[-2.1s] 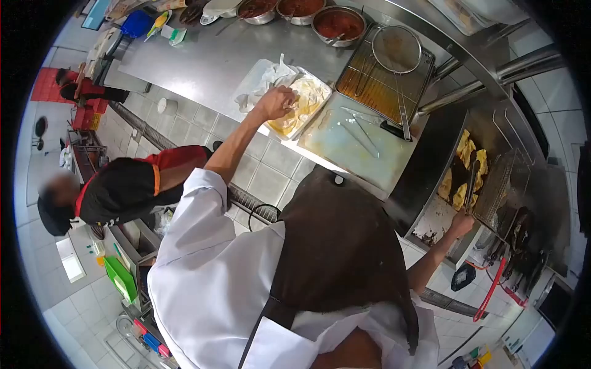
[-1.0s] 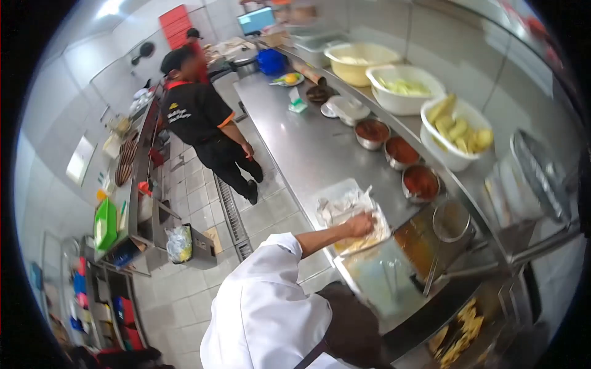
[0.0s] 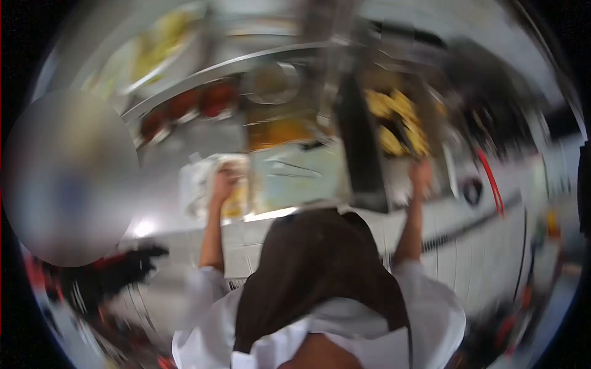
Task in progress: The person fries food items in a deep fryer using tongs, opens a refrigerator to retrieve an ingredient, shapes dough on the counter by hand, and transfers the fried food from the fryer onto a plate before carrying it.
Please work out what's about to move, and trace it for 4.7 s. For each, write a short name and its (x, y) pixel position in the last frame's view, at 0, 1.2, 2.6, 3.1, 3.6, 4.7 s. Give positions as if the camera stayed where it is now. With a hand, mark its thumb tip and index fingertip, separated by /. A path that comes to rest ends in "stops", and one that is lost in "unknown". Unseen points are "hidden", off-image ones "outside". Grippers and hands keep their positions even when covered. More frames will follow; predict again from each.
long metal frying tongs: (404, 138) (414, 149) (419, 141) (418, 142) (417, 141) (410, 138)
left hand: (237, 180)/(240, 177) (259, 159)/(254, 155) (344, 196)/(332, 195) (335, 205)/(325, 205) (328, 208)/(319, 208) (320, 204)/(313, 203)
right hand: (414, 162)/(421, 159) (427, 169)/(427, 167) (426, 160)/(427, 153) (424, 160)/(425, 155) (421, 162)/(425, 156) (414, 159)/(418, 152)

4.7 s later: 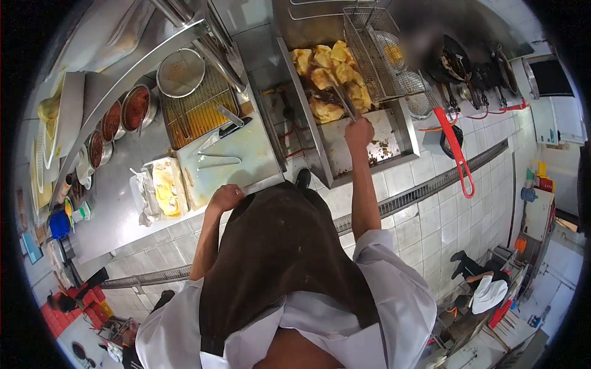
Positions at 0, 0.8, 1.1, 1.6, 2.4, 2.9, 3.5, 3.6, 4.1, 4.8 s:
long metal frying tongs: (344, 100) (356, 100) (351, 106) (348, 103) (350, 105) (344, 95) (336, 71) (335, 71) (344, 76) (365, 119)
golden fried dumpling: (322, 78) (316, 90) stops
right hand: (352, 125)/(357, 115) (360, 126)/(366, 115) (364, 129)/(366, 120) (357, 128)/(363, 117) (356, 127)/(362, 125) (350, 117)/(355, 108) (343, 93)/(348, 88) (341, 93)/(347, 85) (342, 99)/(348, 97) (362, 150)/(369, 142)

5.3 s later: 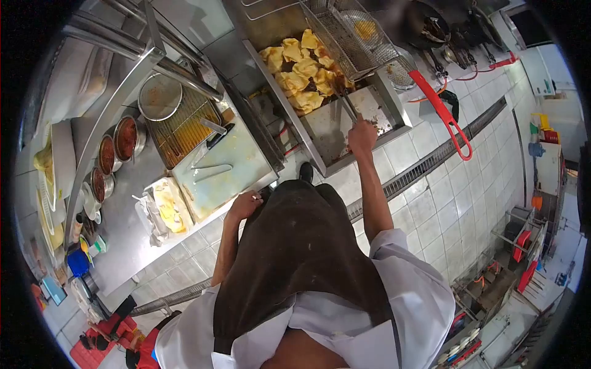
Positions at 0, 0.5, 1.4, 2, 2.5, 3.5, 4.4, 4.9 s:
long metal frying tongs: (346, 101) (362, 96) (347, 103) (348, 106) (335, 99) (285, 56) (301, 71) (305, 72)
golden fried dumpling: (272, 58) (272, 58) (272, 58) (272, 58) (272, 58) (271, 46) hidden hidden
left hand: (262, 201)/(258, 198) (257, 200)/(253, 196) (252, 201)/(247, 198) (249, 199)/(246, 195) (247, 201)/(242, 197) (241, 202)/(237, 198) stops
right hand: (355, 127)/(360, 117) (368, 119)/(373, 108) (356, 127)/(358, 121) (355, 130)/(360, 120) (345, 126)/(351, 117) (302, 72)/(305, 71) (316, 85)/(323, 92) (316, 90)/(321, 97)

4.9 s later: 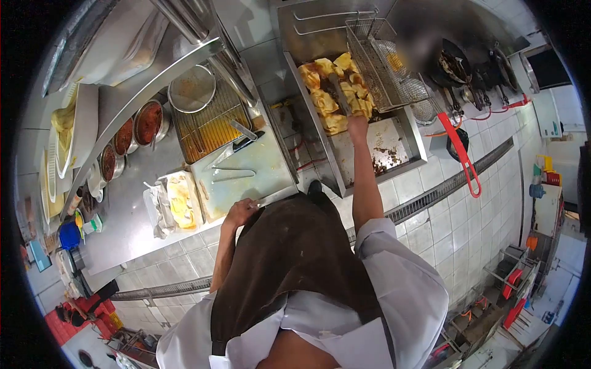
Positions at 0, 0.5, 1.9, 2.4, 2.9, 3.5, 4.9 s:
long metal frying tongs: (340, 95) (343, 85) (347, 78) (351, 79) (347, 89) (349, 78) (338, 124)
right hand: (347, 114)/(351, 122) (349, 110)/(357, 109) (349, 97)/(351, 104) (353, 99)/(353, 104) (350, 110)/(357, 104) (347, 97)/(352, 101) (353, 145)/(359, 143)

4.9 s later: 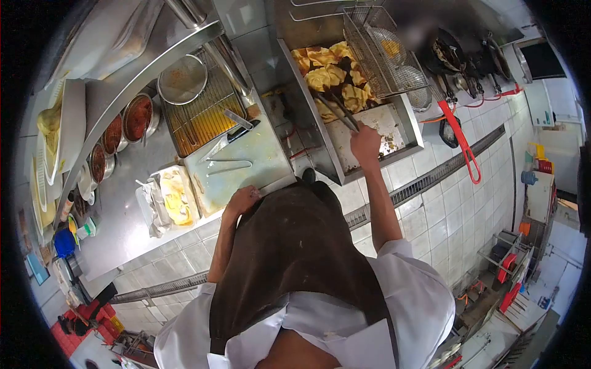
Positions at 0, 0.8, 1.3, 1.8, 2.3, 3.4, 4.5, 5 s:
long metal frying tongs: (337, 111) (350, 97) (333, 99) (339, 97) (353, 108) (362, 110) (365, 107) (357, 111)
golden fried dumpling: (328, 110) (328, 110) (328, 110) (328, 110) (329, 108) (329, 108) (329, 108) (334, 97)
left hand: (259, 195)/(256, 193) (258, 194)/(255, 191) (259, 196)/(256, 192) (259, 195)/(256, 191) (263, 196)/(260, 192) (266, 199)/(262, 195) (271, 196)/(267, 193) (272, 197)/(268, 194)
right hand: (353, 132)/(359, 130) (366, 117)/(368, 120) (353, 115)/(358, 114) (361, 111)/(362, 118) (384, 114)/(388, 112) (396, 120)/(398, 123) (396, 119)/(395, 119) (386, 135)/(388, 125)

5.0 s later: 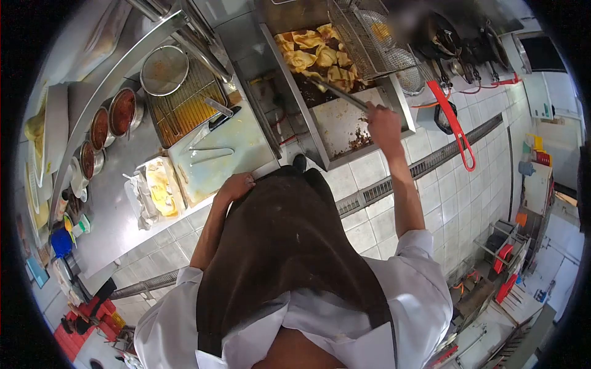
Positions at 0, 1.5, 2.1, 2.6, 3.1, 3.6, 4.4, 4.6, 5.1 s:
long metal frying tongs: (339, 93) (355, 103) (376, 93) (380, 96) (371, 100) (356, 82) (354, 85) (345, 79) (336, 70)
left hand: (254, 185)/(250, 182) (254, 182)/(250, 178) (252, 181)/(248, 178) (253, 180)/(250, 177) (254, 180)/(251, 177) (247, 184)/(243, 180) (244, 186)/(240, 182) stops
right hand: (371, 117)/(372, 107) (371, 123)/(376, 110) (384, 105)/(390, 110) (395, 107)/(391, 110) (380, 121)/(385, 114) (361, 93)/(361, 101) (360, 106)/(367, 100) (356, 107)/(363, 105) (351, 89)/(351, 92)

